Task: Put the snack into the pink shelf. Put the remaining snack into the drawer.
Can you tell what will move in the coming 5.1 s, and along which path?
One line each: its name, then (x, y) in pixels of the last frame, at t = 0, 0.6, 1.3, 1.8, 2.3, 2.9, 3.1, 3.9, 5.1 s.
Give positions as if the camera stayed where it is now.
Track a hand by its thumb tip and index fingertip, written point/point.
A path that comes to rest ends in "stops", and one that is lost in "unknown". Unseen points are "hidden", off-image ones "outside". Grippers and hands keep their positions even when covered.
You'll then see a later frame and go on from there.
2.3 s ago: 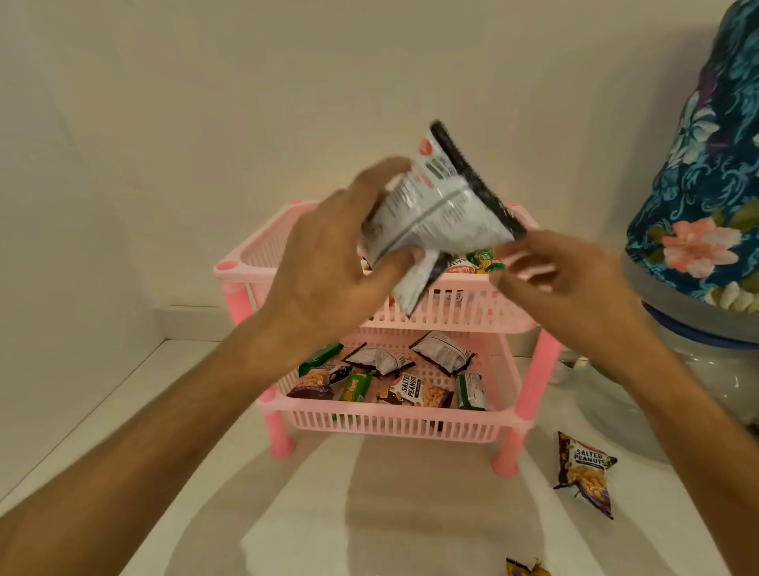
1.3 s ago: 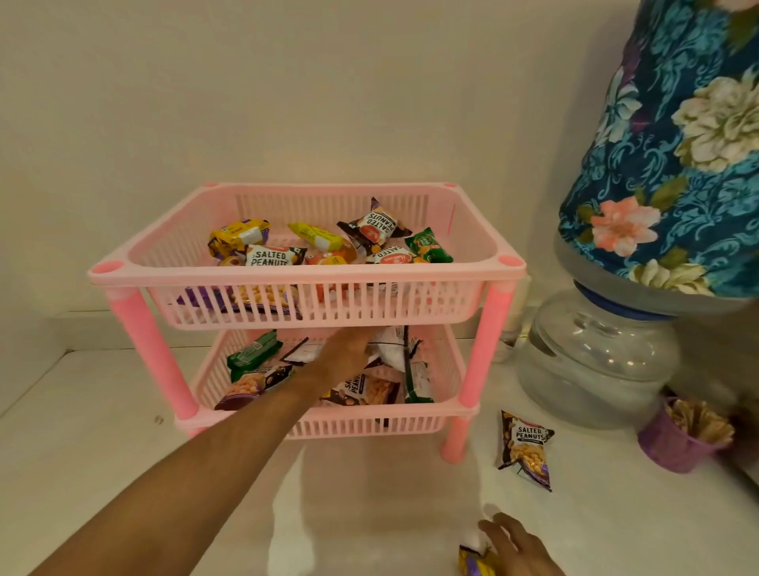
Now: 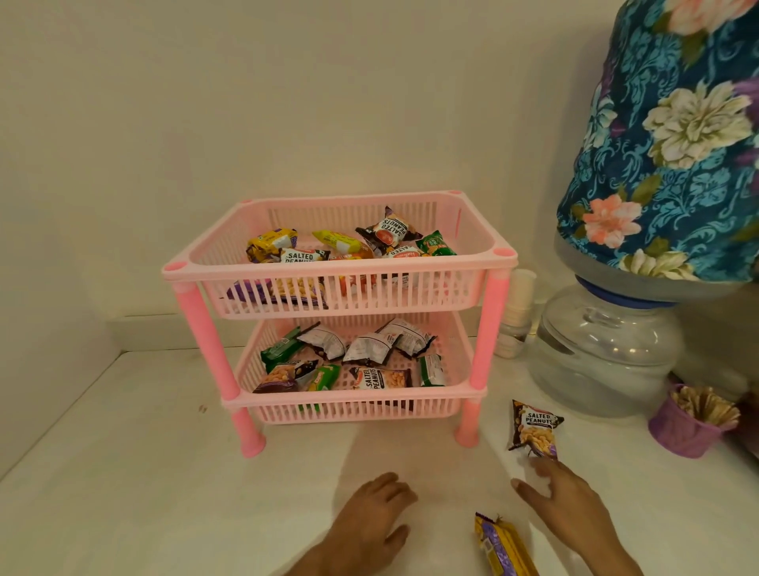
left hand: (405, 543)/(415, 507) outside outside outside outside outside outside outside outside/(509, 535)
right hand: (514, 478)/(526, 460) outside outside outside outside outside outside outside (543, 460)/(528, 432)

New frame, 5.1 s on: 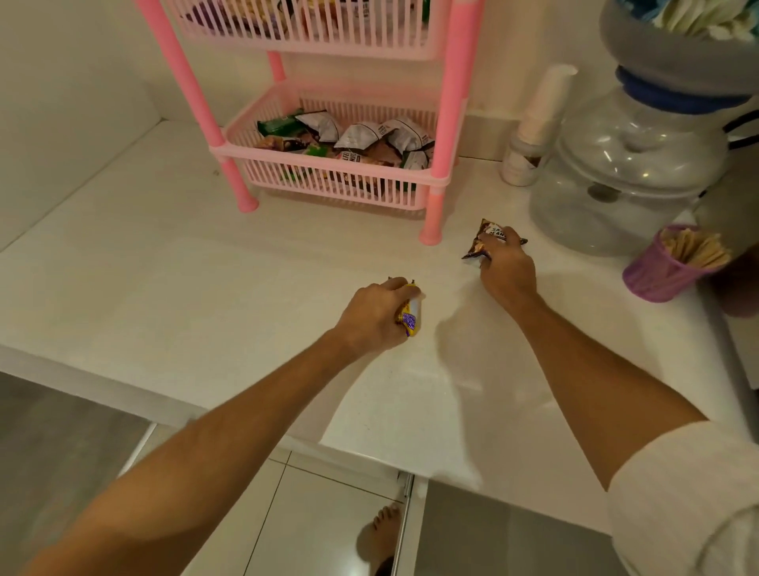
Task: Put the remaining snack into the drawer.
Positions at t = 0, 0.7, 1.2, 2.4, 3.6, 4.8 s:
dark salted peanuts packet: (490, 241) (574, 495) outside (507, 559) outside hidden
yellow and purple snack packet: (409, 311) (466, 538) outside (461, 516) (471, 567) hidden
white drawer: (516, 540) (516, 540) (516, 540) (516, 540) (557, 542) (547, 483)
left hand: (402, 326)/(418, 297) (456, 569)/(488, 501) outside/(490, 553) outside/(501, 527) outside/(493, 563) (457, 524)/(469, 460)
right hand: (487, 263)/(485, 238) (586, 536)/(569, 492) outside outside outside outside/(474, 508)

